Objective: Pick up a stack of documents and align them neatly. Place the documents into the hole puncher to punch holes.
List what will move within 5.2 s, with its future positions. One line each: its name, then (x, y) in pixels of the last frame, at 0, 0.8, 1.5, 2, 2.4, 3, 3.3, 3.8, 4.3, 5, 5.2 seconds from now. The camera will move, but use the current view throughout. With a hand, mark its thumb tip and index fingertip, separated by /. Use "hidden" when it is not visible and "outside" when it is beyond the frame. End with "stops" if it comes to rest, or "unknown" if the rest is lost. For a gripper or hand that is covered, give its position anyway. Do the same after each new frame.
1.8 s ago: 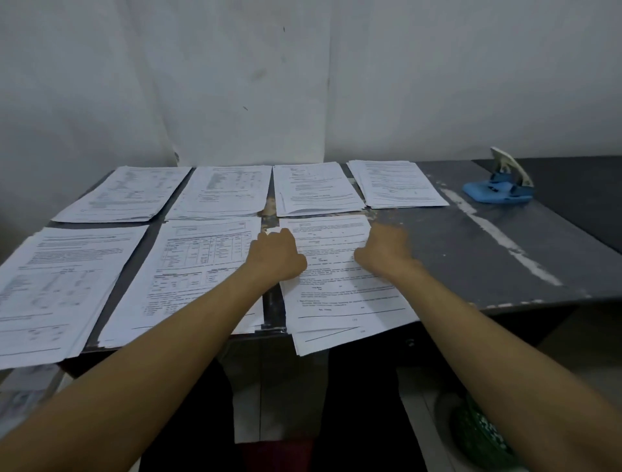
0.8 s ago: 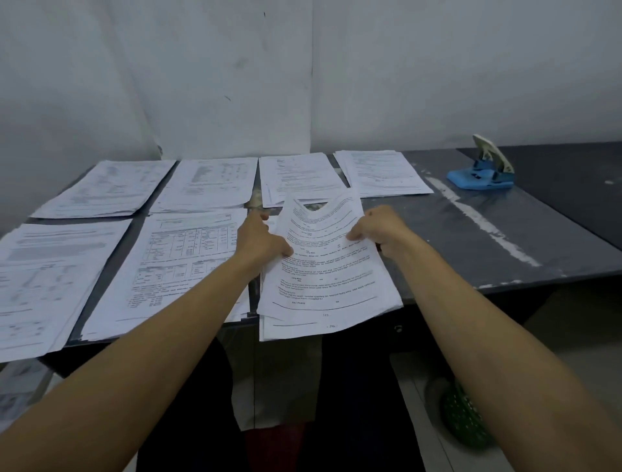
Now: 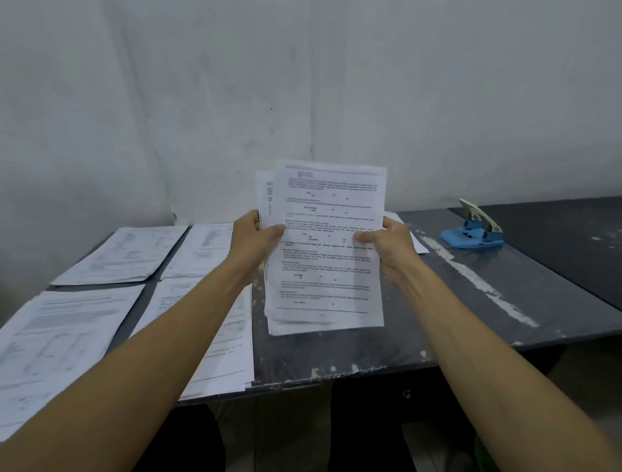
stack of printed text documents: (324, 247) (320, 228) (316, 229) (314, 238) (313, 238) (310, 237) (311, 225) (355, 222) (412, 226) (442, 240) (446, 242)
blue hole puncher: (473, 232) (473, 232) (473, 232) (473, 232) (473, 232) (473, 232) (473, 232) (473, 232) (478, 229) (484, 225) (486, 222)
left hand: (283, 227)/(279, 217) (287, 193)/(280, 183) (289, 203)/(282, 192) (294, 217)/(288, 209) (295, 218)/(288, 209) (297, 215)/(286, 206) (297, 201)/(287, 192) (332, 203)/(331, 198) (391, 209)/(388, 206) (417, 229)/(415, 225) (421, 230)/(417, 227)
right hand: (354, 238)/(358, 224) (355, 207)/(358, 194) (360, 220)/(354, 213) (363, 242)/(358, 234) (355, 238)/(353, 223) (348, 236)/(344, 227) (351, 217)/(345, 211) (387, 202)/(384, 203) (450, 201)/(446, 196) (469, 196)/(465, 205) (467, 197)/(467, 207)

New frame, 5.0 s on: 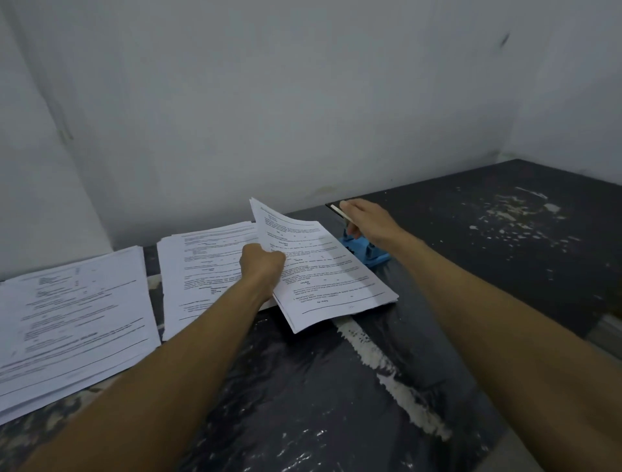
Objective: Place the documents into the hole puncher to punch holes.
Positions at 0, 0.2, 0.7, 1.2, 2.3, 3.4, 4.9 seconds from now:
stack of printed text documents: (316, 268) (322, 269) (343, 282) (359, 305) (353, 299) (347, 299) (252, 307)
blue hole puncher: (365, 245) (367, 245) (381, 258) (397, 267) (394, 275) hidden (385, 272)
left hand: (280, 258)/(278, 250) (285, 259)/(282, 251) (303, 270)/(300, 262) (317, 293)/(321, 286) (318, 289)/(319, 281) (318, 289)/(319, 283) (202, 292)/(196, 280)
right hand: (341, 203)/(339, 215) (340, 206)/(340, 224) (352, 214)/(355, 232) (373, 221)/(372, 243) (361, 241)/(362, 253) (352, 244)/(355, 266) (286, 251)/(312, 227)

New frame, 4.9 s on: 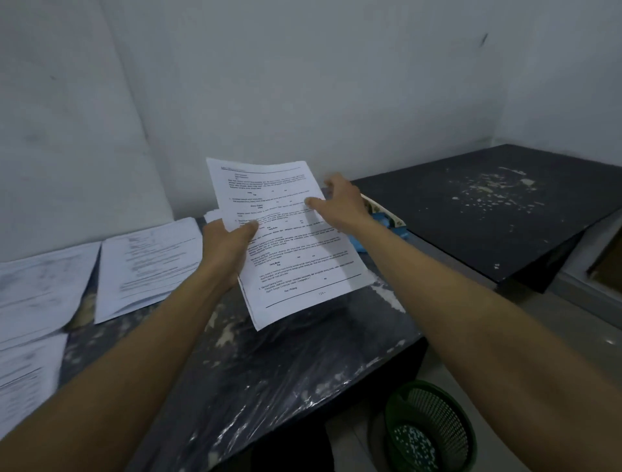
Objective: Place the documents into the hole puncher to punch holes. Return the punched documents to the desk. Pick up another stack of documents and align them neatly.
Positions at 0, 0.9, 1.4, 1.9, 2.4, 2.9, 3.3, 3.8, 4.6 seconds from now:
stack of printed text documents: (284, 241) (182, 374) (179, 374) (187, 386) stops
stack of printed text documents: (212, 215) (212, 215) (212, 215) (212, 215) (212, 215) (241, 229) (241, 225) (234, 201) (245, 184)
left hand: (256, 222)/(253, 214) (129, 379)/(101, 330) (127, 382)/(73, 329) (152, 310)/(131, 302) (232, 242)/(221, 245) (250, 249)/(222, 235) (249, 249)/(220, 236) (247, 239)/(219, 229) (237, 182)/(227, 172)
right hand: (306, 199)/(322, 186) (219, 344)/(232, 336) (214, 350)/(217, 337) (213, 291)/(221, 284) (259, 233)/(266, 232) (273, 238)/(288, 225) (270, 241)/(288, 225) (275, 222)/(276, 210) (306, 209)/(308, 193)

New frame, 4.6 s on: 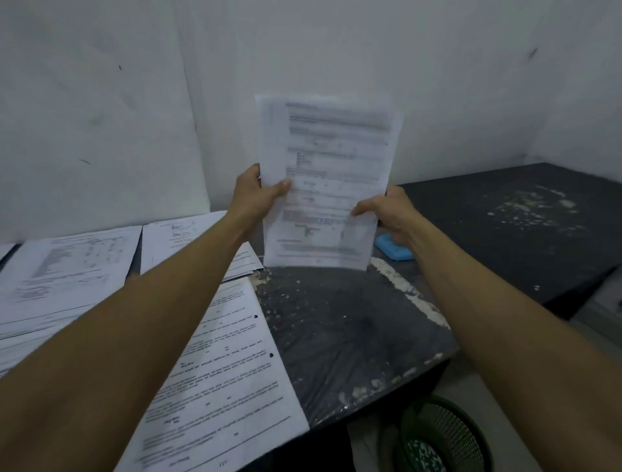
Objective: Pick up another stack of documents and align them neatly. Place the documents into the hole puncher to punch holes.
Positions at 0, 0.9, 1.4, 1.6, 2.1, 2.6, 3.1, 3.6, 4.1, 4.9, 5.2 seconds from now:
stack of printed text documents: (323, 183) (335, 201) (335, 217) (333, 216) (340, 195) (354, 206) (358, 246) (383, 251) (391, 253) stops
blue hole puncher: (394, 246) (394, 246) (394, 246) (394, 246) (394, 246) (394, 246) (418, 233) (423, 232) (424, 230) (422, 232) (423, 243)
left hand: (289, 179)/(278, 169) (305, 175)/(299, 166) (311, 201)/(306, 191) (311, 202)/(306, 191) (322, 170)/(313, 162) (323, 197)/(322, 189) (332, 239)/(332, 230) (354, 244)/(356, 233) (362, 246)/(365, 235) stops
right hand: (352, 212)/(354, 196) (378, 203)/(374, 200) (371, 231)/(368, 213) (370, 230)/(366, 213) (380, 197)/(382, 192) (395, 186)/(398, 184) (405, 195)/(397, 198) (400, 199)/(396, 210) (407, 202)/(404, 216) (402, 208)/(400, 218) (400, 210)/(395, 216)

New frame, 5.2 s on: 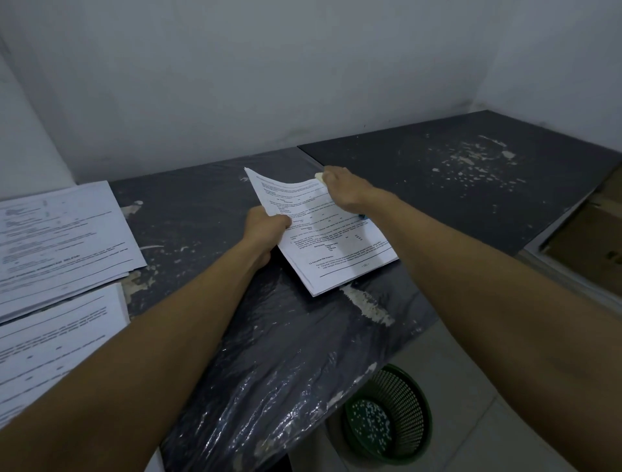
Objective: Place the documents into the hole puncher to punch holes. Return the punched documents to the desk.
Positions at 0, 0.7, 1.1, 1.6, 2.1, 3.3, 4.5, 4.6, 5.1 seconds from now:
stack of printed text documents: (321, 231) (308, 231) (307, 230) (321, 231) (302, 226) (168, 184) (107, 206) stops
blue hole puncher: (360, 213) (370, 207) (371, 205) (358, 201) (357, 201) (354, 205) stops
left hand: (287, 223)/(291, 209) (289, 223)/(293, 207) (288, 222)/(292, 207) (288, 223)/(291, 208) (270, 217)/(269, 206) (149, 180)/(147, 168) (17, 256)/(2, 239) outside (13, 280)/outside
right hand: (330, 173)/(327, 180) (320, 197)/(328, 177) (320, 194)/(325, 176) (320, 162)/(324, 173) (321, 159)/(330, 170) (243, 186)/(246, 187) (97, 223)/(104, 208) (90, 237)/(96, 228) (74, 255)/(100, 240)

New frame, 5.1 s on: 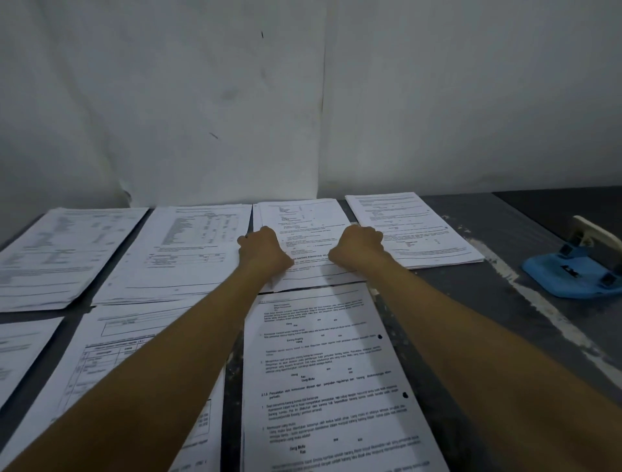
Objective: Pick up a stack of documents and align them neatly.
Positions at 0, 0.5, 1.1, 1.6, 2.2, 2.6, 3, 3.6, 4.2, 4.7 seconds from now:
stack of printed documents with lists: (306, 243) (308, 242) (309, 236) (312, 180) (313, 173) (315, 171) (316, 177) stops
left hand: (296, 260)/(272, 245) (294, 263)/(263, 233) (296, 264)/(267, 235) (283, 198)/(255, 195) (278, 172)/(271, 159) (281, 156)/(272, 146) (289, 163)/(280, 152) (290, 167)/(279, 155) (288, 167)/(278, 158) (291, 171)/(280, 162)
right hand: (333, 253)/(347, 245) (336, 259)/(340, 253) (335, 243)/(346, 231) (345, 208)/(355, 186) (340, 210)/(351, 192) (339, 195)/(353, 182) (345, 197)/(350, 182) (353, 196)/(358, 182) (351, 197)/(347, 184) (355, 197)/(345, 192)

